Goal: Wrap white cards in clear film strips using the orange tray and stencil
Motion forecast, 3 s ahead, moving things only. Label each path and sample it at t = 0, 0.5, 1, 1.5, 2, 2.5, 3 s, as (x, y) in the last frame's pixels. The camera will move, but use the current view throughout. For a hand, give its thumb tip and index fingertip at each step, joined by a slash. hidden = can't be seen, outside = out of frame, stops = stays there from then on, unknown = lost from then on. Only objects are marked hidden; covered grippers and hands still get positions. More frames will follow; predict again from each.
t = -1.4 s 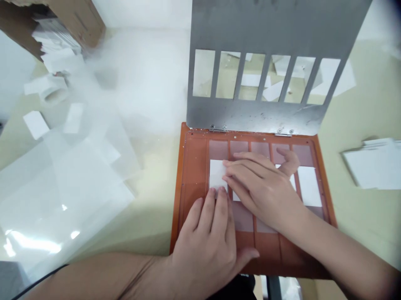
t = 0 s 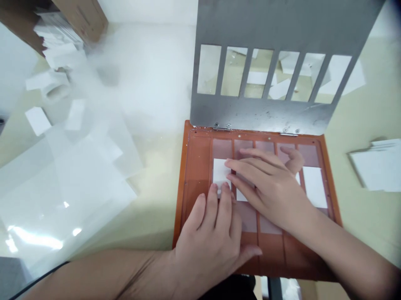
left hand: (262, 244)/(232, 200) (259, 242)/(232, 199) (259, 241)/(232, 200) (260, 243)/(232, 200) (259, 242)/(233, 198) (257, 240)/(232, 200) (253, 236)/(233, 198)
right hand: (235, 172)/(228, 168) (235, 172)/(229, 168) (235, 171)/(230, 168) (235, 172)/(229, 168) (237, 166)/(229, 148) (238, 165)/(228, 157) (232, 170)/(226, 162)

